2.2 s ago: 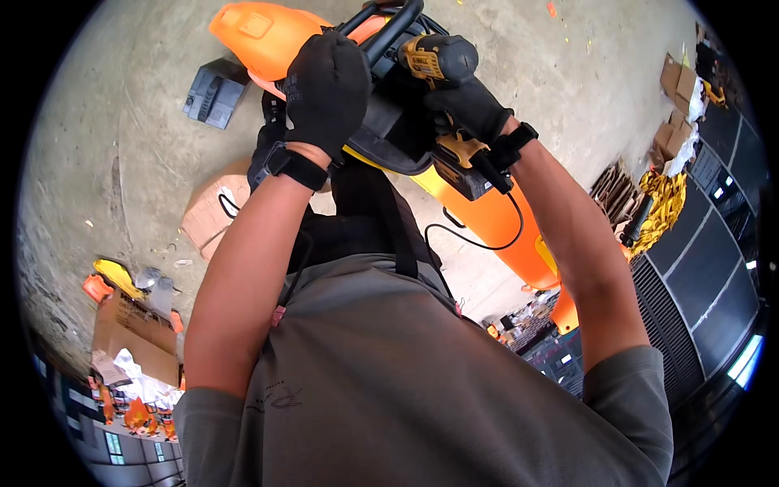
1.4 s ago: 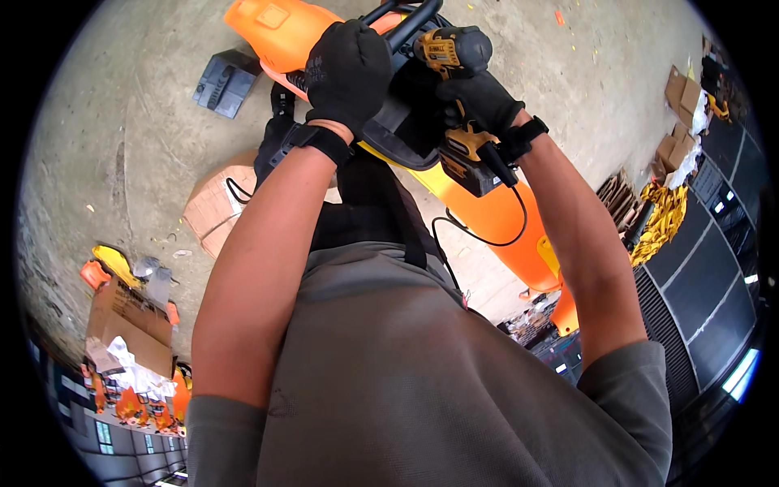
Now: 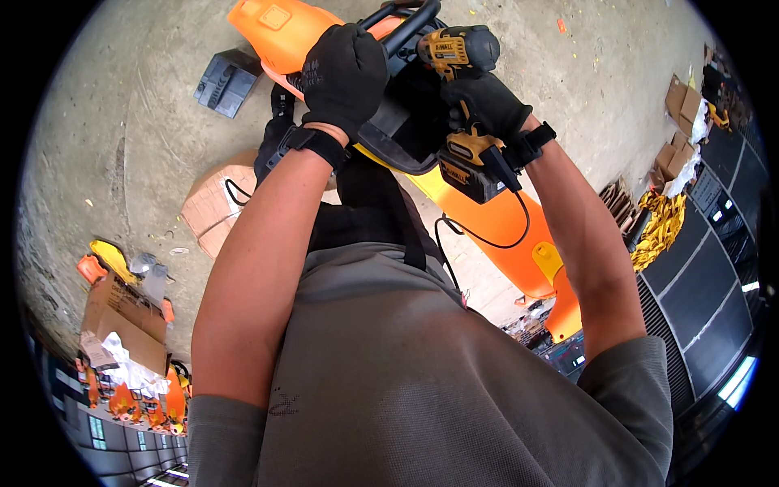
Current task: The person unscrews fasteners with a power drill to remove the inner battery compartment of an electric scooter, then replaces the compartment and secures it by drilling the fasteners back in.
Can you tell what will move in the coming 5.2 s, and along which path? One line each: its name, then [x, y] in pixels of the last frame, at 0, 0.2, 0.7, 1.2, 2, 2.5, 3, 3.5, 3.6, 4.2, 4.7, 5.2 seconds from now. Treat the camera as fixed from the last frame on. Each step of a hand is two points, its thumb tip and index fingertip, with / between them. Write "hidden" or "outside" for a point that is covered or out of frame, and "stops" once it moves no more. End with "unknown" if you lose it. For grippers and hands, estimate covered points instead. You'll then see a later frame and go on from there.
yellow and black cordless drill: [467, 106] [467, 104] [467, 115] [451, 126] [459, 192] [461, 192] [446, 222] [366, 292] [352, 297] [305, 310] [306, 311] [321, 290]
small metal bolts: hidden hidden hidden hidden hidden hidden [477, 137] [443, 222] [438, 236] hidden hidden hidden
left hand: [370, 38]/[364, 44] [370, 38]/[365, 46] [367, 32]/[364, 32] [404, 100]/[409, 87] [391, 54]/[389, 47] [395, 55]/[391, 53] [468, 132]/[479, 124] [449, 213]/[454, 213] [445, 228]/[449, 229] [348, 232]/[345, 226] [344, 199]/[340, 203] [397, 131]/[390, 119]
right hand: [446, 91]/[442, 92] [445, 89]/[440, 90] [445, 108]/[439, 94] [437, 120]/[436, 102] [442, 191]/[454, 167] [448, 185]/[454, 178] [436, 217]/[442, 211] [360, 283]/[365, 278] [346, 289]/[352, 285] [303, 302]/[304, 300] [303, 303]/[305, 304] [313, 285]/[316, 286]

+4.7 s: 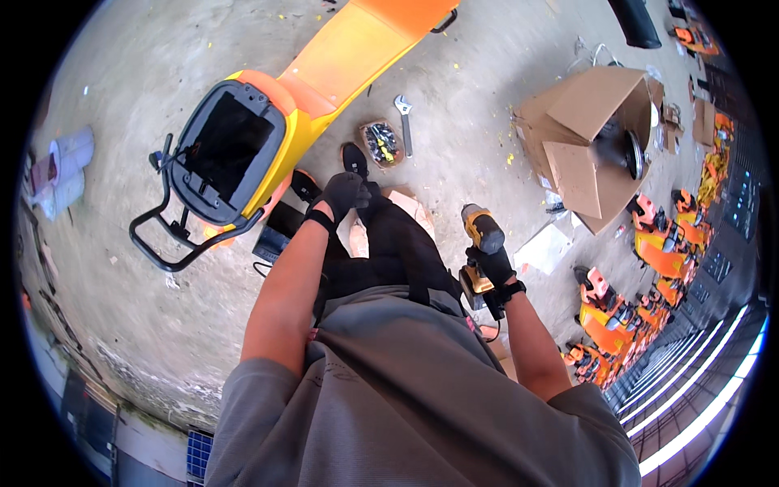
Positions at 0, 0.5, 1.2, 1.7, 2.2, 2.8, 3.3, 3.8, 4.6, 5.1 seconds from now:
yellow and black cordless drill: [481, 252] [473, 220] [489, 243] [489, 235] [486, 233] [488, 228] [448, 163] [382, 66] [365, 49] [287, 52]
left hand: [357, 177]/[363, 179] [246, 163]/[245, 163] [283, 127]/[280, 125] [274, 128]/[270, 126] [282, 141]/[277, 140] [295, 139]/[297, 140] [240, 121]/[240, 113] [136, 282]/[132, 268] [153, 264]/[172, 269] [152, 253]/[169, 253]
right hand: [468, 252]/[473, 248] [461, 228]/[466, 223] [463, 246]/[471, 239] [457, 240]/[463, 233] [455, 237]/[461, 222] [458, 233]/[461, 219] [432, 172]/[435, 157] [375, 75]/[382, 57] [360, 57]/[372, 36] [263, 45]/[266, 42]

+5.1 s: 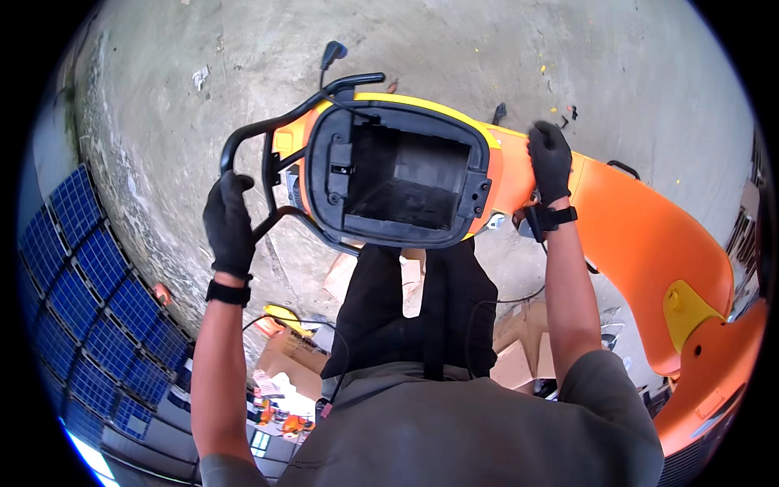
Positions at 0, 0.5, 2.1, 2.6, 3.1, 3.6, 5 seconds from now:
black cable with blue plug: [332, 52] [312, 57] [488, 153] stops
left hand: [230, 177]/[246, 182] [246, 164]/[259, 173] [337, 184]/[324, 178] [332, 177]/[319, 169] [327, 176]/[319, 171] [323, 174]/[320, 170] [307, 184]/[306, 180]
right hand: [532, 134]/[534, 128] [338, 96]/[345, 77] [472, 148]/[496, 161] [474, 147]/[485, 159] [480, 167]/[485, 168] [462, 181]/[499, 178] [474, 198]/[504, 189]

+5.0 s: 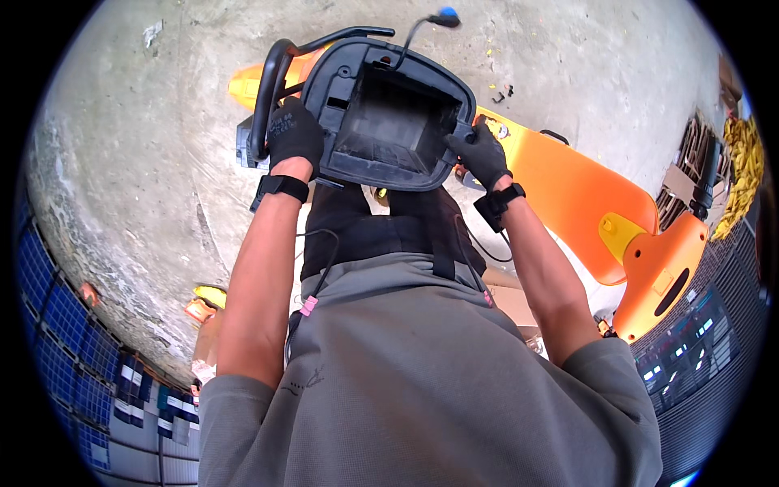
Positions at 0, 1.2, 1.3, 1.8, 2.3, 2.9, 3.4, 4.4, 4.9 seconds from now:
black plastic battery compartment: [387, 116] [412, 121] [416, 122] [412, 127] [412, 134] [407, 134] stops
black cable with blue plug: [446, 18] [446, 18] [441, 20] [464, 89] [429, 100] [450, 76] [412, 89] [402, 85] [400, 74]
left hand: [303, 116]/[301, 113] [336, 130]/[321, 130] [337, 130]/[321, 130] [335, 141]/[318, 146] [336, 148]/[316, 151] [334, 150]/[314, 153] [330, 150]/[309, 156] [327, 154]/[308, 156] [326, 155]/[310, 154]
right hand: [449, 140]/[468, 137] [483, 55]/[490, 30] [447, 32]/outside [448, 89]/[442, 89] [411, 106]/[404, 113] [444, 81]/[457, 75] [406, 104]/[416, 100] [404, 95]/[402, 91] [396, 80]/[393, 90]

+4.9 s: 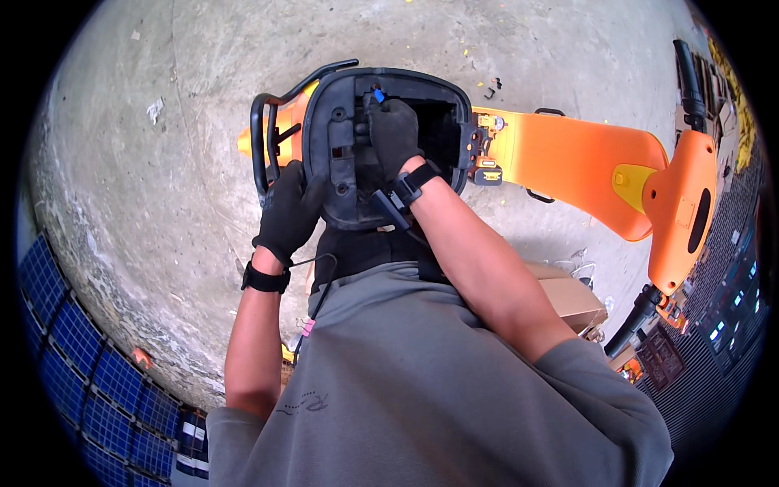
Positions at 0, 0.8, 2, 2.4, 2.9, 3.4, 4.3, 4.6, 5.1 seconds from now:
black plastic battery compartment: [387, 147] [390, 150] [518, 216] [503, 295] [438, 337] [452, 286] [430, 246] stops
black cable with blue plug: [377, 96] [309, 53] stops
left hand: [321, 180]/[309, 183] [323, 186]/[308, 193] [248, 171]/[264, 160] [275, 163]/[280, 158] [265, 144]/[273, 134] [252, 204]/[259, 194] [266, 254]/[270, 248] [275, 253]/[279, 247] [258, 275]/[259, 269]
right hand: [366, 101]/[369, 111] [468, 141]/[471, 142] [546, 301]/[547, 288] [493, 341]/[497, 336] [424, 361]/[430, 357] [439, 310]/[436, 307] [435, 302]/[437, 303] [447, 299]/[442, 301] [456, 287]/[452, 291]

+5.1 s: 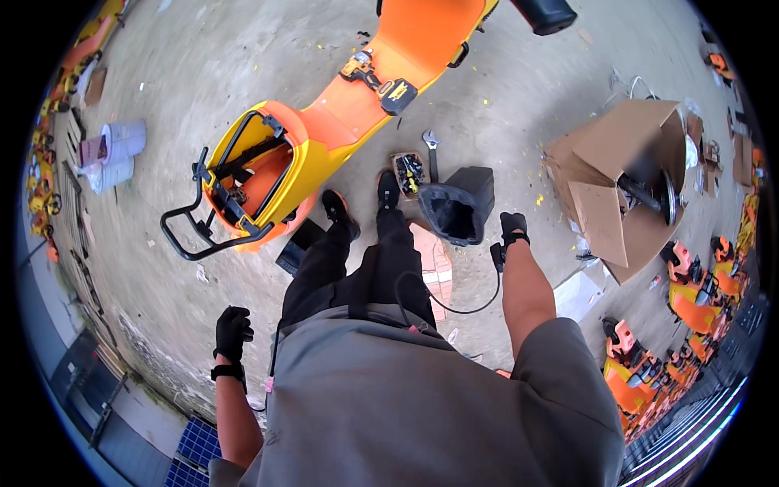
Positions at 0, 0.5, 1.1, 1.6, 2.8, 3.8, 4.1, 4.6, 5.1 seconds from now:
left hand: [243, 316]/[246, 312] [260, 325]/[261, 320] [194, 267]/[193, 260] [203, 217]/[202, 211] [201, 220]/[198, 216] [201, 219]/[197, 213] [199, 221]/[194, 215] [195, 221]/[190, 211] [201, 213]/[194, 203]
right hand: [502, 214]/[505, 221] [478, 212]/[482, 217] [453, 209]/[456, 211] [456, 242]/[459, 242] [511, 286]/[512, 288] [527, 278]/[533, 278] [512, 252]/[517, 253] [500, 269]/[505, 270] [489, 258]/[492, 259]

